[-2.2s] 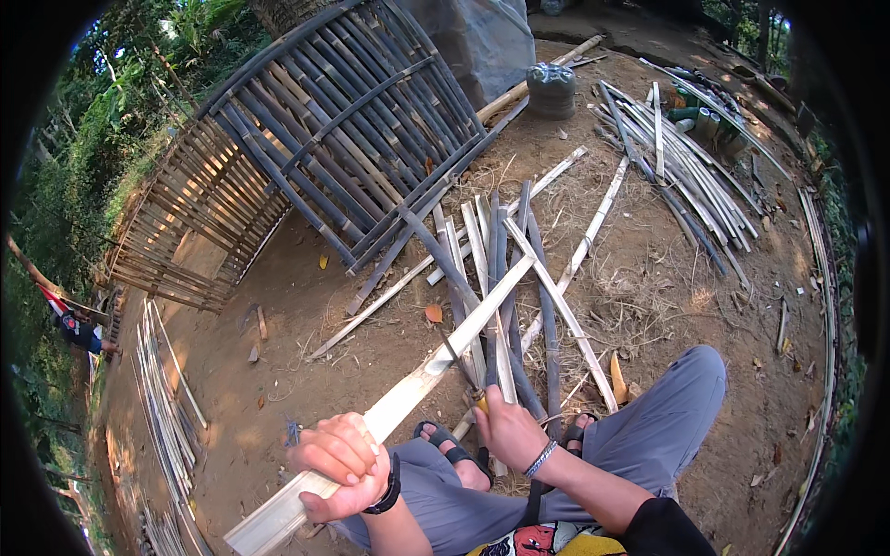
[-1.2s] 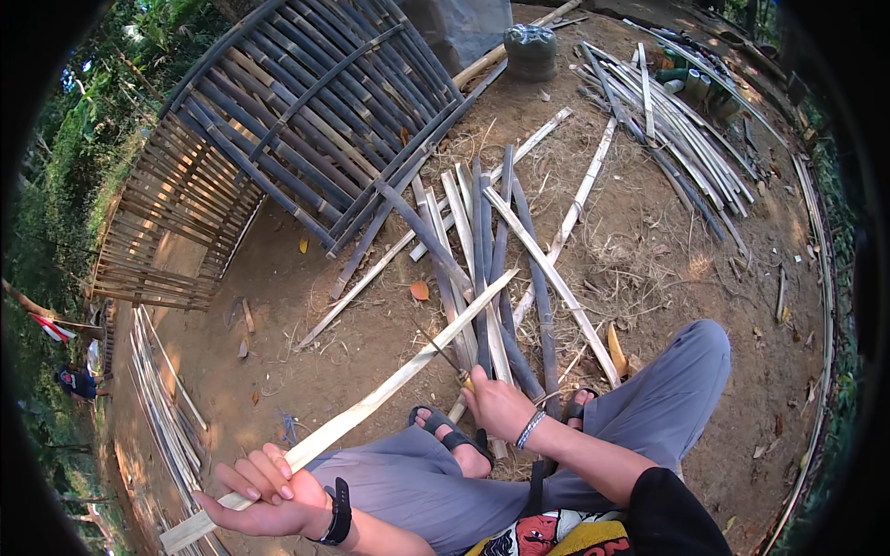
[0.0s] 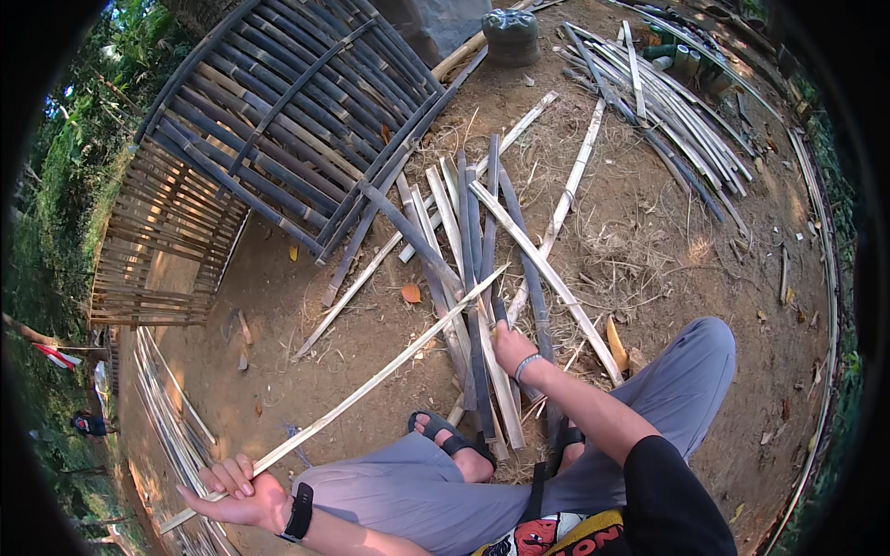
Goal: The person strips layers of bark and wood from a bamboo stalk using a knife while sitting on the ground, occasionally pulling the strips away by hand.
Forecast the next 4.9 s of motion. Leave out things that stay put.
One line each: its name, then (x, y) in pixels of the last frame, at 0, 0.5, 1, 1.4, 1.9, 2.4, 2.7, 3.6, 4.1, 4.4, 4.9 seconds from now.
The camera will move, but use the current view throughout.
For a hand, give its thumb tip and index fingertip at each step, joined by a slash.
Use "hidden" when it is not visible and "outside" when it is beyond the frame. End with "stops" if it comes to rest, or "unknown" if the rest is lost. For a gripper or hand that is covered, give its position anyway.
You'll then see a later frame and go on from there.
knife with yellow handle: (487, 311) (490, 314) (461, 324) (491, 305) (458, 324) (485, 306) (486, 305) (499, 299) (478, 311) (482, 311) (529, 292)
left hand: (175, 491)/(217, 496) (175, 495)/(218, 500) (177, 500)/(221, 505) (178, 504)/(226, 510) stops
right hand: (493, 339)/(503, 334) (497, 338)/(506, 335) (486, 345)/(494, 340) (495, 328)/(503, 324) (485, 338)/(492, 334) (499, 328)/(503, 323) (499, 326)/(505, 322) (510, 323)/(513, 319) (506, 321)/(512, 317) (508, 323)/(514, 318) (528, 318)/(534, 313)

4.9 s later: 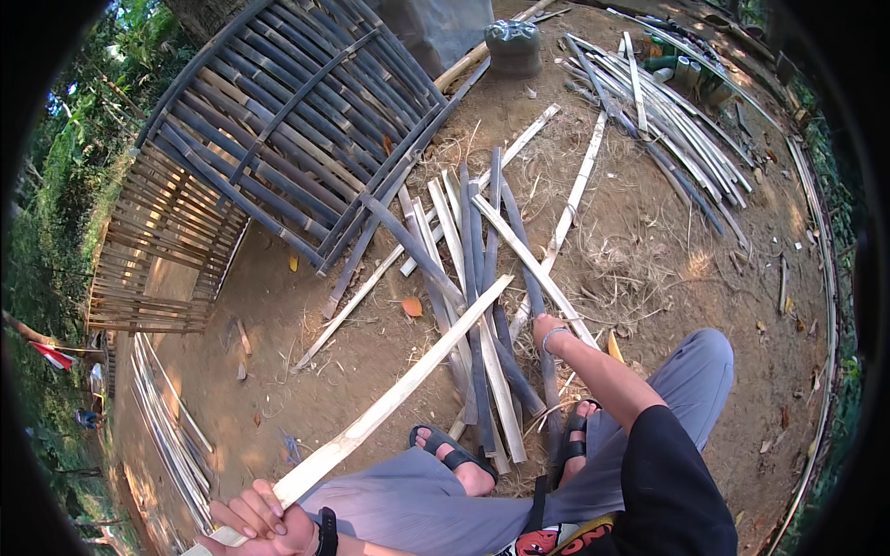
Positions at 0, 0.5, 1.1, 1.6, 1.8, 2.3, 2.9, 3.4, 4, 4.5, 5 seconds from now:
long pale bamboo strip: (385, 406) (387, 456) (387, 456) (402, 449) (410, 450) (408, 420) (407, 421) (421, 427) (404, 413) (396, 403) (393, 404)
knife with yellow handle: (531, 306) (540, 379) (488, 346) (477, 359) (488, 354) (488, 337) (502, 325) (496, 324) (490, 326) (493, 318) (499, 314)
left hand: (197, 540)/(248, 541) outside outside outside outside outside outside outside outside (214, 551)/(235, 539) (208, 542)/(231, 534)
right hand: (531, 332)/(536, 327) (543, 404)/(559, 395) (499, 377)/(509, 370) (519, 366)/(521, 360) (521, 371)/(522, 363) (513, 355)/(516, 351) (529, 338)/(532, 330) (529, 330)/(530, 324) (513, 342)/(516, 334) (511, 341)/(513, 334) (517, 334)/(517, 330)

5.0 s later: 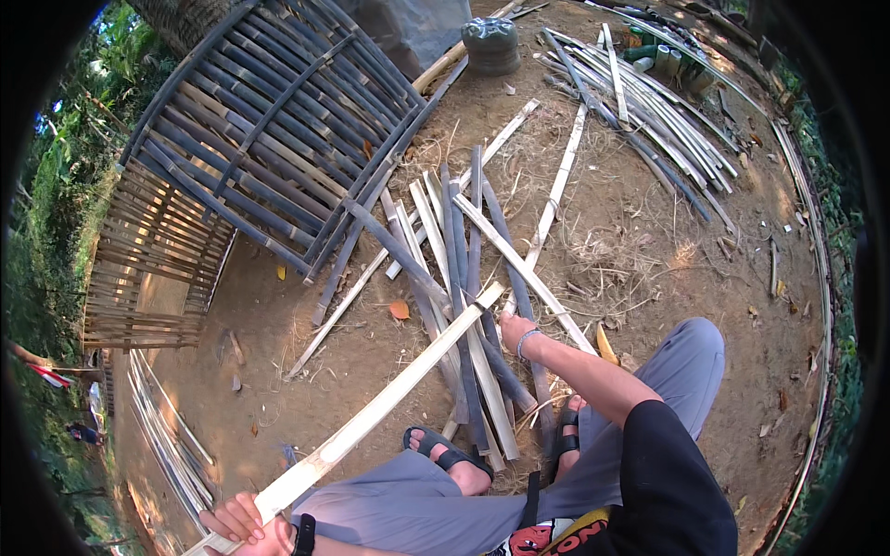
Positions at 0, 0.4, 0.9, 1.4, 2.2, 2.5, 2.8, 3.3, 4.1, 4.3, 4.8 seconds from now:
long pale bamboo strip: (381, 406) (378, 410) (380, 407) (382, 408) (375, 455) (391, 453) (394, 440) (389, 455) (394, 462) stops
knife with yellow handle: (488, 311) (475, 322) (475, 319) (496, 308) (472, 358) (505, 355) (499, 350) (476, 383) (485, 372) (503, 357) (508, 353)
left hand: (207, 549)/(229, 539) (206, 551)/(230, 543) (203, 550)/(230, 542) (206, 552)/(231, 543) outside outside outside outside unknown
right hand: (507, 330)/(507, 327) (507, 334)/(507, 329) (504, 334)/(506, 329) (511, 332)/(513, 326) (506, 382)/(509, 377) (534, 382)/(539, 374) (528, 370)/(532, 362) (503, 406)/(510, 397) (507, 385)/(509, 380) (511, 376)/(517, 368) (518, 375)/(523, 371)

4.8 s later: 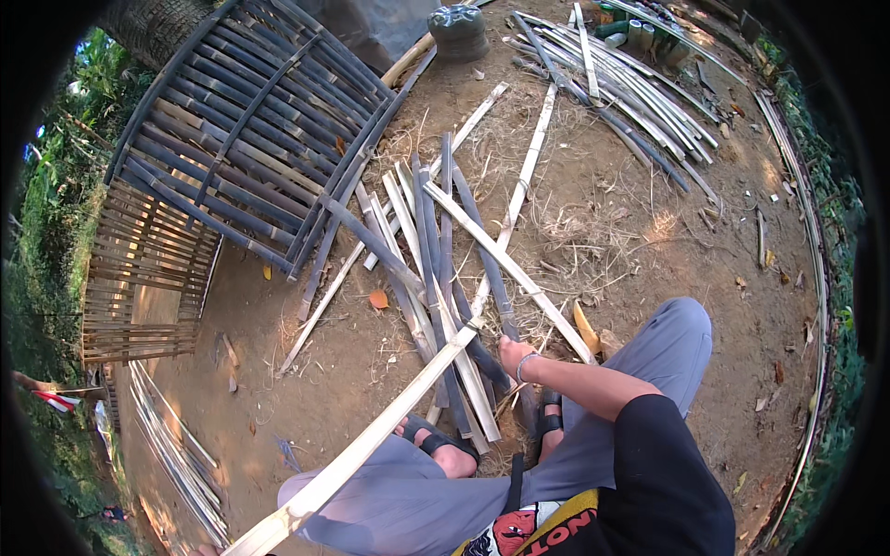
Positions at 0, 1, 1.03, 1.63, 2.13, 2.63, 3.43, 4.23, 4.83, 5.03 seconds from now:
long pale bamboo strip: (369, 441) (365, 462) (363, 463) (367, 462) (369, 459) (387, 466) (378, 480) (374, 498) (381, 491) (386, 488)
knife with yellow handle: (485, 335) (475, 347) (474, 348) (475, 348) (471, 353) (432, 386) (429, 447) (452, 394) (416, 482) (462, 379)
right hand: (496, 356)/(502, 352) (487, 368)/(493, 359) (491, 365)/(497, 356) (486, 370)/(497, 363) (483, 368)/(495, 362) (467, 414)/(476, 401) (457, 462)/(466, 445) (475, 423)/(484, 415) (447, 507)/(447, 486) (484, 416)/(493, 407)

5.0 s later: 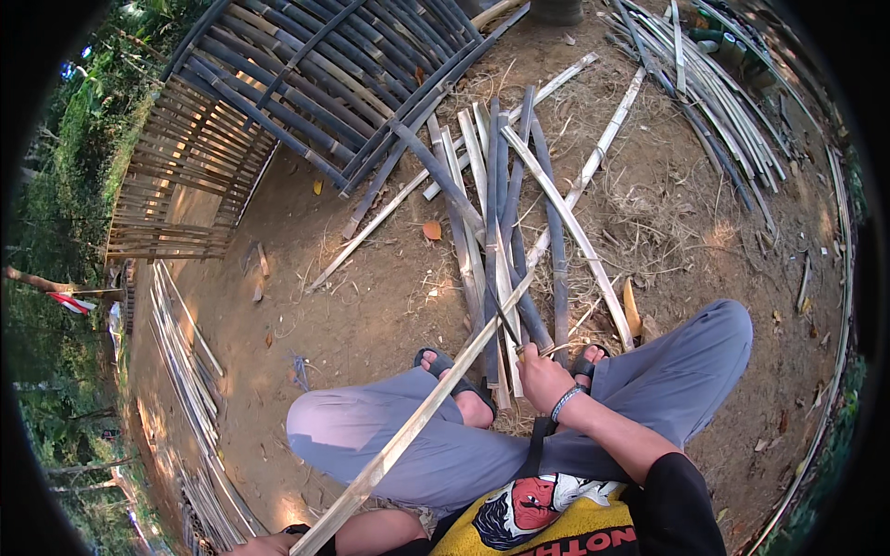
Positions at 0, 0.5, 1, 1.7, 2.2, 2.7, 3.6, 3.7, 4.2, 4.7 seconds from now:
long pale bamboo strip: (420, 418) (416, 411) (409, 408) (404, 402) (400, 407) (393, 402) (384, 418) (385, 420) (390, 425) (393, 424)
knife with yellow handle: (506, 325) (447, 389) (486, 349) (455, 365) (432, 388) (433, 382) (406, 407) (431, 389) (402, 413) (441, 381)
left hand: outside outside outside outside outside outside/(220, 542) outside/(223, 552) outside/(225, 554) outside outside
right hand: (520, 368)/(530, 360) (474, 426)/(485, 411) (500, 379)/(511, 371) (477, 395)/(487, 379) (465, 421)/(476, 405) (472, 409)/(476, 387) (457, 427)/(462, 412) (475, 416)/(480, 403) (467, 431)/(467, 418) (481, 417)/(487, 407)

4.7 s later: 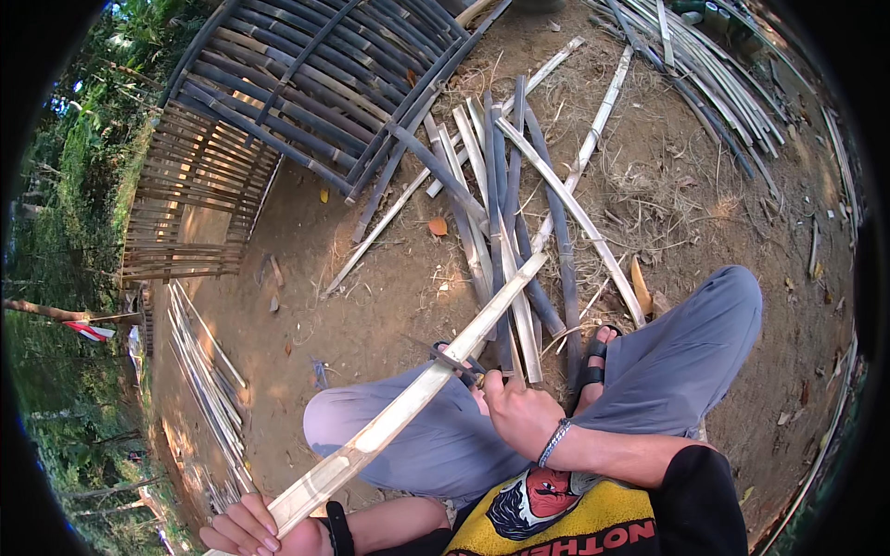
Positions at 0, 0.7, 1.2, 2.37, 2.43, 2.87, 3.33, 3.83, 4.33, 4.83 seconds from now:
long pale bamboo strip: (405, 406) (413, 405) (416, 404) (419, 409) (420, 403) (357, 427) (164, 274) hidden hidden hidden
knife with yellow handle: (453, 364) (432, 382) (462, 364) (424, 401) (466, 358) (460, 362) (475, 241) (527, 243) (523, 240) (537, 199)
left hand: outside outside outside outside outside outside/(209, 544) unknown
right hand: (495, 398)/(500, 388) (485, 411)/(488, 394) (508, 387)/(510, 373) (501, 401)/(504, 390) (507, 391)/(513, 379) (484, 397)/(495, 378) (495, 297)/(516, 285) (531, 283)/(551, 272) (539, 276)/(557, 265) (551, 272)/(571, 262)

